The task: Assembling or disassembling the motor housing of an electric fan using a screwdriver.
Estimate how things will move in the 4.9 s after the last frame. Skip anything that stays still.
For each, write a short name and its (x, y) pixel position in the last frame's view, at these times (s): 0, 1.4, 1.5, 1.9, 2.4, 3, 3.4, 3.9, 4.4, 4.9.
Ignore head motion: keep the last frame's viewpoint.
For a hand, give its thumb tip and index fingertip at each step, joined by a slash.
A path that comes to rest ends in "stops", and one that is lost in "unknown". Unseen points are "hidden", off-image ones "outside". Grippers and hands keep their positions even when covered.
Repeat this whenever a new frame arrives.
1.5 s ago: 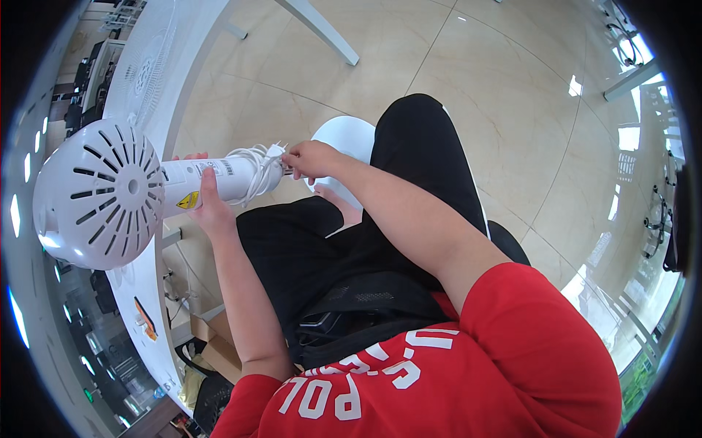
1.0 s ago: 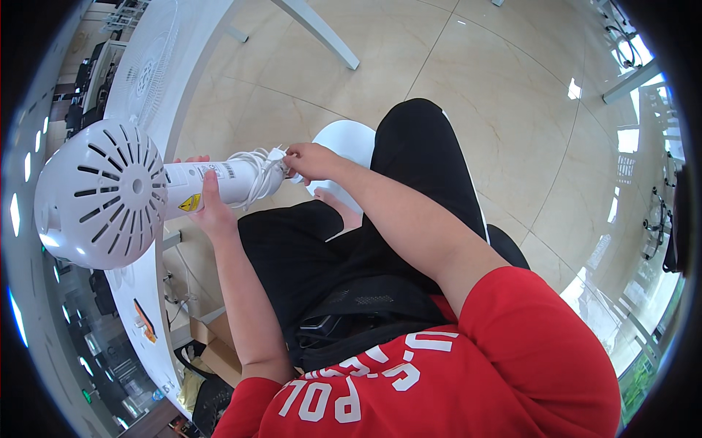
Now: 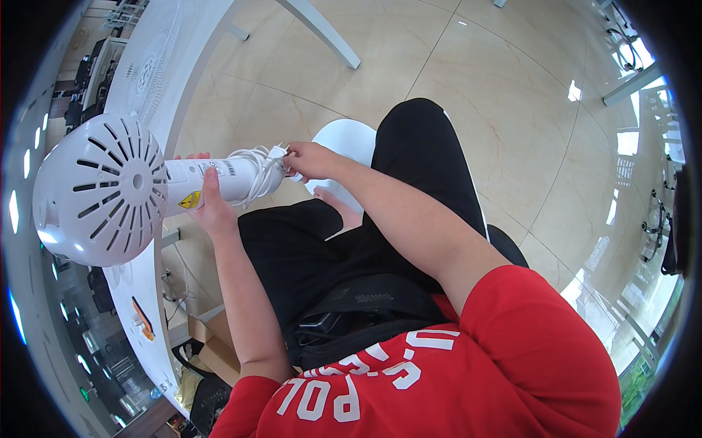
white pedestal fan body with motor: (168, 186) (167, 187) (167, 185) (167, 185) (168, 186) (168, 186) (168, 187) (184, 180) (209, 161) (211, 147)
left hand: (211, 169)/(178, 161) (210, 170)/(179, 161) (211, 169)/(179, 160) (210, 168)/(178, 160) (212, 169)/(179, 159) (211, 169)/(179, 160) (212, 169)/(178, 161) (233, 164)/(216, 153) (237, 162)/(206, 153) (231, 159)/(197, 150)
right hand: (282, 159)/(288, 163) (284, 164)/(288, 165) (284, 162)/(290, 166) (281, 158)/(288, 164) (282, 164)/(286, 161) (285, 164)/(286, 160) (282, 166)/(288, 167) (290, 160)/(297, 158) (299, 156)/(300, 162) (295, 150)/(302, 152)

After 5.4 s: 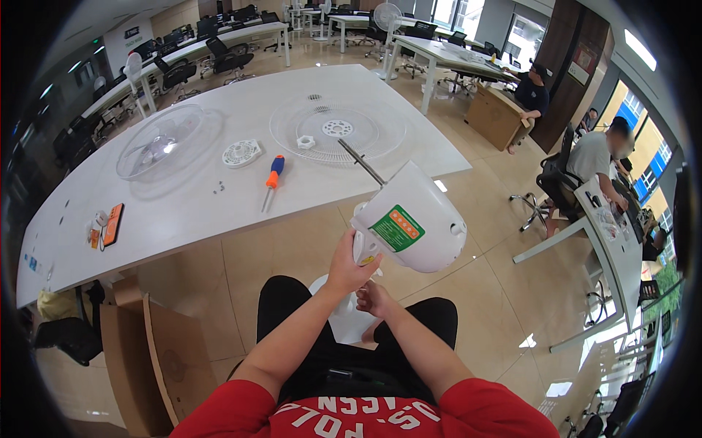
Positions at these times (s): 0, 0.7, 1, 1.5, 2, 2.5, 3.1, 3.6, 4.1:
white pedestal fan body with motor: (375, 238) (376, 222) (378, 239) (374, 240) (373, 235) (345, 233) stops
white wire rear fan grille: (338, 128) (338, 128) (338, 128) (338, 128) (338, 128) (338, 128) (339, 129) (313, 71) (274, 49)
left hand: (379, 257)/(361, 230) (384, 251)/(353, 231) (382, 263)/(356, 234) (378, 275)/(364, 243) (369, 271)/(362, 240) (309, 170)/(310, 159) (315, 153)/(313, 141) (234, 96)/(226, 94) (191, 112)/(187, 103)
right hand: (360, 283)/(357, 288) (344, 283)/(352, 257) (345, 288)/(353, 266) (349, 294)/(346, 273) (344, 288)/(347, 268) (286, 222)/(286, 221) (349, 161)/(349, 159) (309, 139)/(328, 126) (344, 100)/(376, 79)

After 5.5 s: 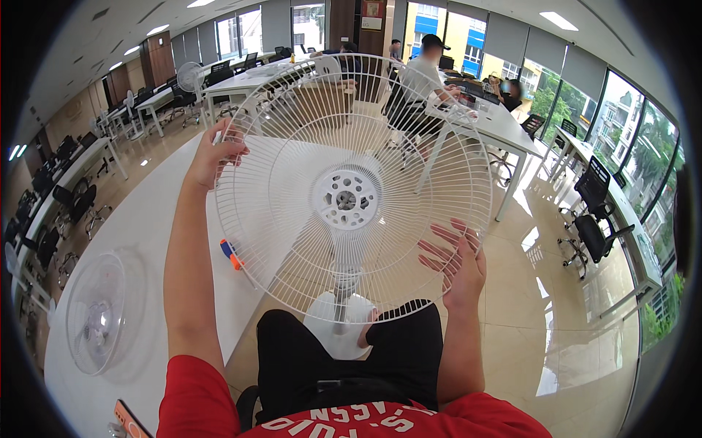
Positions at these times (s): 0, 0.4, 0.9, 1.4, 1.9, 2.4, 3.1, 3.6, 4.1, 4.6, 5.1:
white wire rear fan grille: (348, 197) (345, 194) (303, 200) (187, 203) (212, 198) (219, 201) stops
round slotted white motor cover: (185, 264) (185, 264) (185, 264) (185, 264) (185, 264) (185, 264) (185, 265) (175, 238) (333, 219) (348, 199) (357, 194)
left hand: (242, 146)/(236, 135) (236, 144)/(234, 127) (174, 169)/(176, 153) (127, 250)/(130, 250) (174, 212)/(163, 206) (217, 232)/(203, 222) (186, 270)/(176, 269) (168, 248)/(164, 232) (302, 234)/(321, 210) (339, 220)/(342, 191) (346, 212)/(351, 189)
right hand: (465, 236)/(452, 221) (467, 234)/(454, 219) (481, 219)/(460, 196) (248, 186)/(246, 183) (266, 203)/(262, 199) (265, 207)/(265, 199) (270, 229)/(271, 228) (375, 255)/(367, 244) (350, 252)/(351, 233) (357, 228)/(361, 218) (369, 218)/(378, 217)

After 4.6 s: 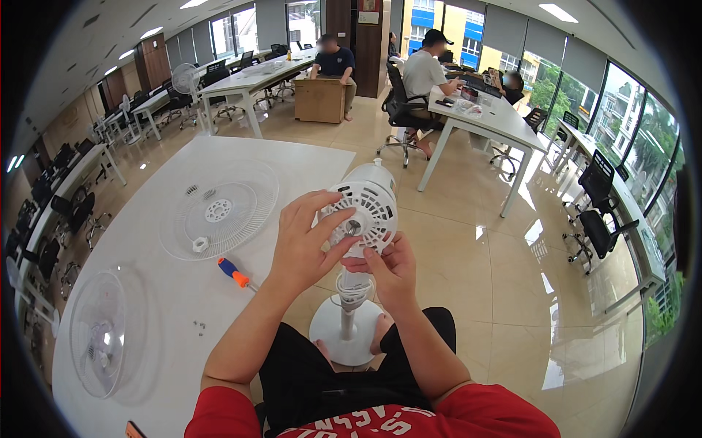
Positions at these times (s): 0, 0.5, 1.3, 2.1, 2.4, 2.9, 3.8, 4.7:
round slotted white motor cover: (359, 219) (368, 210) (365, 208) (360, 202) (361, 202) (363, 200) (367, 194) (368, 196)
left hand: (348, 241)/(351, 211) (355, 230)/(361, 206) (352, 218)/(341, 182) (336, 189)/(340, 177) (337, 190)/(341, 178) (339, 190)/(342, 178) (375, 216)/(358, 174) (374, 219)/(358, 176)
right hand: (368, 249)/(373, 238) (380, 235)/(389, 232) (391, 216)/(399, 192) (383, 203)/(393, 185) (385, 201)/(393, 185) (387, 201)/(395, 184) (304, 281)/(299, 272) (207, 321)/(208, 319)

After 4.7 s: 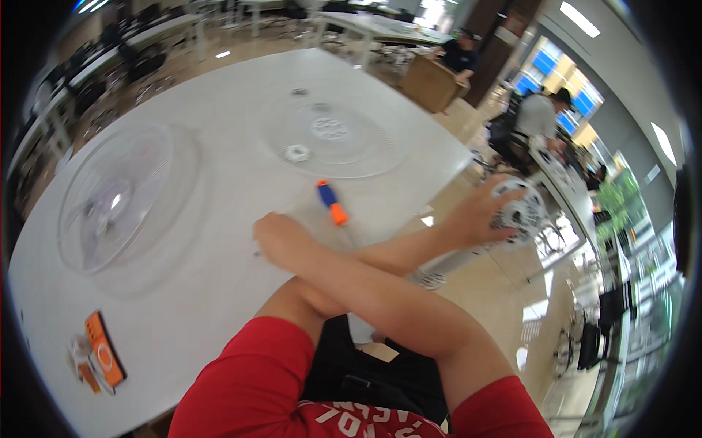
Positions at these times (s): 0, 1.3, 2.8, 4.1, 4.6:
blue and orange screwdriver: (337, 214) (337, 214) (330, 215) (344, 218) (364, 241)
small metal screw: hidden hidden (359, 267) (376, 278) (375, 308)
left hand: (509, 234)/(521, 191) (447, 245)/(450, 195) (346, 230)/(328, 214) (348, 244)/(345, 221) (352, 269)/(359, 239)
right hand: (264, 242)/(266, 240) (360, 221)/(361, 213) (354, 255)/(352, 253) (355, 270)/(353, 262) (344, 292)/(342, 276)

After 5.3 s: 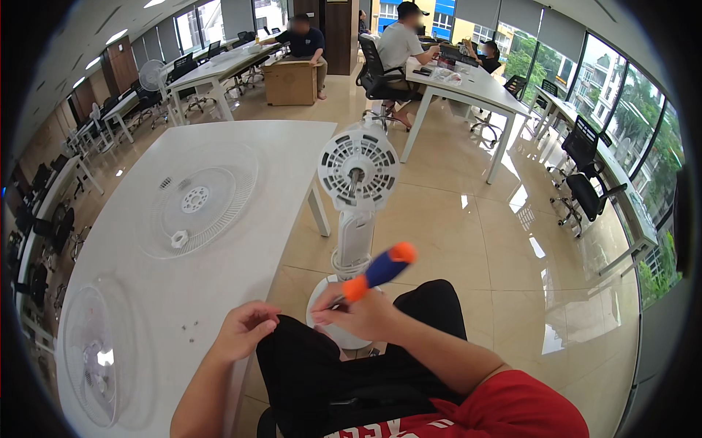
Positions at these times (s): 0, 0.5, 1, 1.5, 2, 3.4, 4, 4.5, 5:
white pedestal fan body with motor: (355, 228) (355, 228) (356, 220) (349, 209) (345, 209) (356, 223) stops
round slotted white motor cover: (359, 171) (359, 171) (358, 173) (355, 170) (352, 168) (364, 155) stops
blue and orange screwdriver: (360, 285) (495, 208) (457, 196) (442, 204) (439, 209) (445, 193) (415, 197) (402, 197) (386, 191)
small metal screw: (342, 274) (413, 220) (394, 205) hidden hidden hidden (378, 160) (378, 158) hidden
left hand: (275, 326)/(278, 313) (368, 223)/(340, 144) (383, 221)/(343, 126) (381, 205)/(340, 124) (376, 212)/(338, 125) (378, 195)/(353, 114) (380, 192)/(351, 115) (375, 187)/(352, 116) (379, 191)/(349, 115)
right hand: (320, 318)/(322, 313) (417, 225)/(421, 220) (400, 210)/(399, 201) (384, 203)/(381, 188) (381, 205)/(378, 190) (395, 169)/(406, 167) (377, 169)/(387, 166) (379, 168)/(387, 164) (381, 167)/(383, 158)

